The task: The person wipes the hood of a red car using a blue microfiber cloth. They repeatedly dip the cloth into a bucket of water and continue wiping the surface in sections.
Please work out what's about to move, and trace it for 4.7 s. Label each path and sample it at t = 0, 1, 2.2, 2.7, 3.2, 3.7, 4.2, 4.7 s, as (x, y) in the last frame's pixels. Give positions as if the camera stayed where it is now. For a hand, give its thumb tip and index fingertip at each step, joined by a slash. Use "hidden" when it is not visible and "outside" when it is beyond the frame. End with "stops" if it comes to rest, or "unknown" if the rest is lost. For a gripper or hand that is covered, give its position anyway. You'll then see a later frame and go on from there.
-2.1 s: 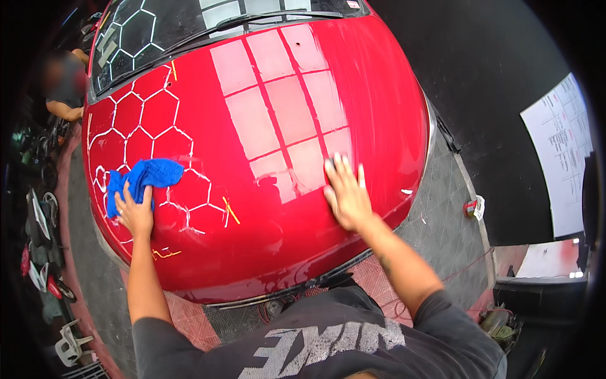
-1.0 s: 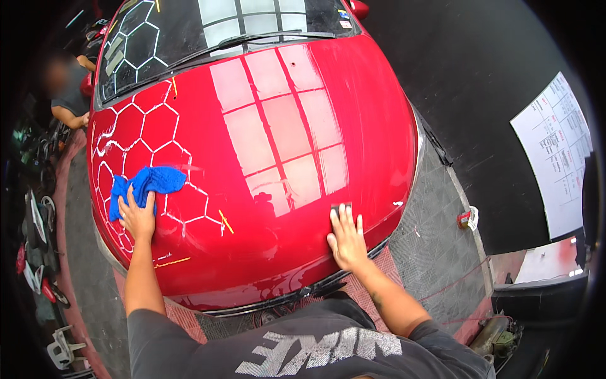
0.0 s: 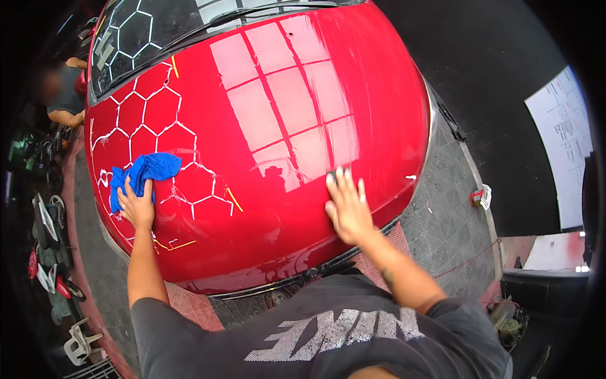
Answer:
black sanding pad: (339, 178) (307, 60) (301, 53) (342, 186) (298, 19) (336, 186) (303, 63) (356, 114)
right hand: (327, 202)/(331, 175) (299, 75)/(300, 59) (291, 68)/(294, 53) (330, 208)/(335, 181) (289, 26)/(291, 17) (322, 211)/(327, 184) (294, 77)/(298, 61) (297, 100)/(299, 81)

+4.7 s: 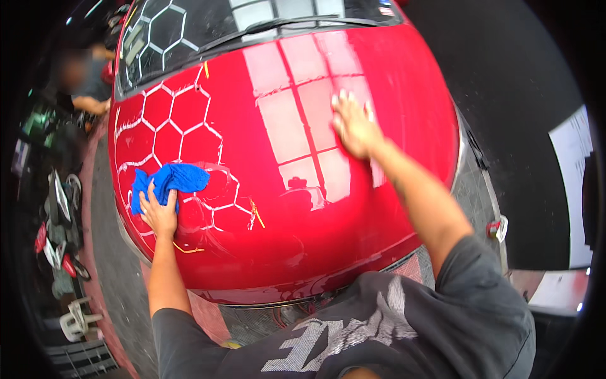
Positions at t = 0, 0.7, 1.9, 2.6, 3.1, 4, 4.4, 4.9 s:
blue microfiber cloth: (169, 182) (321, 177) (402, 131) (408, 124) (350, 141) (446, 147) stops
black sanding pad: (393, 142) (443, 230) (461, 195) (323, 250) (337, 245) (319, 138) (294, 43) (338, 188)
left hand: (173, 190)/(150, 182) (343, 184)/(321, 155) (422, 143)/(410, 120) (323, 264)/(323, 262) (346, 252)/(334, 236) (342, 154)/(316, 123) (323, 52)/(291, 37) (365, 207)/(342, 174)
right hand: (336, 121)/(338, 100) (446, 237)/(439, 223) (468, 194)/(461, 191) (396, 149)/(404, 121) (335, 156)/(337, 140) (435, 160)/(446, 151) (435, 170)/(446, 158) (436, 155)/(446, 147)

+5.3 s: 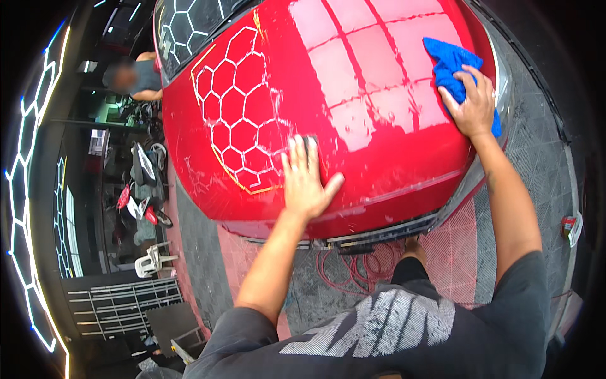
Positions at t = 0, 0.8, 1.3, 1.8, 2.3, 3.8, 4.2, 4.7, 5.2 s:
blue microfiber cloth: (456, 74) (457, 74) (458, 74) (455, 76) (455, 72) (458, 75) (459, 77) (421, 104) (248, 155)
black sanding pad: (306, 152) hidden hidden hidden (328, 185) hidden hidden (345, 161) (220, 184)
left hand: (340, 172)/(309, 136) (324, 80)/(297, 60) (324, 113)/(295, 83) (308, 9)/(280, 2) (361, 210)/(337, 172) (345, 28)/(317, 11) (346, 35)/(317, 14) (356, 198)/(349, 163) (224, 190)/(223, 185)
right hand: (446, 88)/(459, 75) (447, 93)/(459, 79) (447, 93)/(460, 80) (447, 103)/(459, 86) (445, 87)/(458, 75) (447, 99)/(461, 85) (450, 102)/(459, 84) (393, 115)/(409, 106) (222, 172)/(224, 143)

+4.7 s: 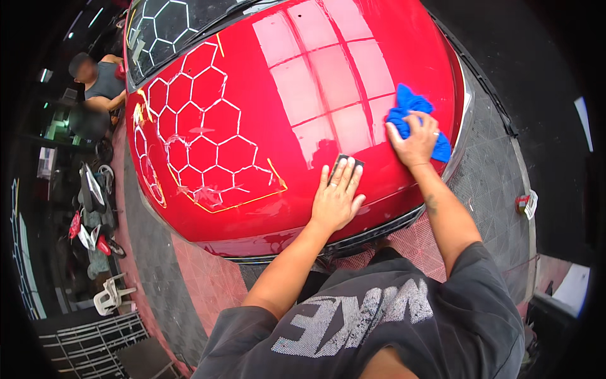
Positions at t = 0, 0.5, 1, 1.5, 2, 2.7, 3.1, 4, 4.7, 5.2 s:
blue microfiber cloth: (414, 117) (250, 161) (232, 171) (303, 179) (223, 138) (213, 132) (214, 133) (205, 93) (348, 100) (204, 157)
black sanding pad: (348, 166) (207, 197) (310, 187) (436, 272) (371, 183) (310, 208) (280, 220) (367, 160) (366, 156) hidden
left hand: (360, 198)/(354, 167) (212, 203)/(211, 197) (261, 196)/(247, 161) (305, 196)/(307, 170) (220, 149)/(223, 138) (221, 148)/(210, 129) (220, 150)/(209, 132) (218, 93)/(202, 87) (365, 118)/(363, 101) (224, 170)/(210, 152)
right hand: (390, 126)/(404, 119) (217, 181)/(221, 148) (317, 191)/(323, 186) (434, 269)/(438, 267) (363, 179)/(385, 166) (295, 204)/(320, 197) (262, 220)/(282, 210) (349, 176)/(362, 158) (353, 169)/(367, 153) (410, 276)/(421, 269)

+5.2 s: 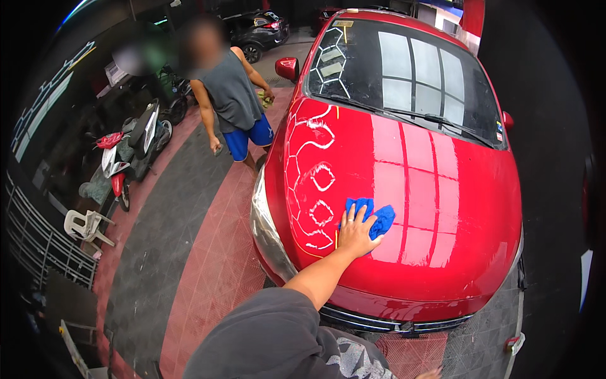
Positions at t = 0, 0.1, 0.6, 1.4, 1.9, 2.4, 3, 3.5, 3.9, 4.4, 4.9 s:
blue microfiber cloth: (369, 217) (352, 222) (348, 225) (346, 225) (347, 225) (320, 234) (287, 135) (322, 121) (377, 222) (316, 193) (373, 239)
left hand: (383, 237)/(378, 217) (362, 242)/(357, 220) (352, 257)/(355, 223) (352, 257)/(353, 222) (352, 257)/(352, 222) (341, 249)/(325, 229) (294, 139)/(281, 128) (324, 132)/(326, 122) (371, 234)/(378, 223) (324, 204)/(310, 189) (381, 258)/(381, 237)
right hand: (440, 364)/(447, 361) (420, 367)/(426, 364) (404, 362)/(409, 359) (399, 370)/(404, 366) (397, 378)/(403, 373) (416, 369)/(424, 361) outside outside outside outside outside

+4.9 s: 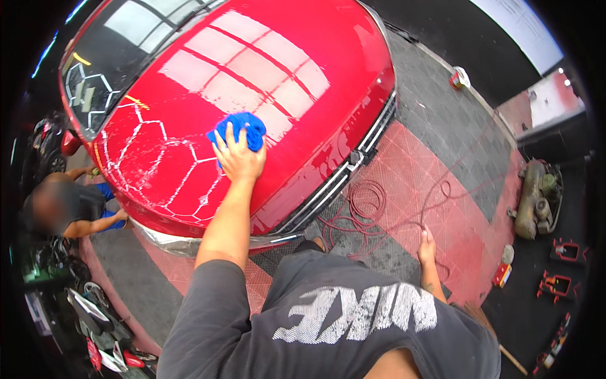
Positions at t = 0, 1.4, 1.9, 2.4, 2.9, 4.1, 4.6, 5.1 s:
blue microfiber cloth: (240, 135) (248, 223) (291, 181) (242, 173) (248, 171) stops
left hand: (264, 138)/(243, 126) (250, 241)/(261, 233) (295, 187)/(306, 167) (246, 188)/(255, 178) (251, 187)/(261, 176) (250, 188)/(261, 176) (248, 191)/(260, 177) (248, 193)/(260, 178)
right hand: (426, 234)/(427, 228) (417, 268)/(416, 265) (329, 215)/(334, 201) (255, 222)/(270, 208) (251, 224)/(267, 211) (260, 214)/(277, 200) (295, 175)/(313, 165) (325, 152)/(339, 144)

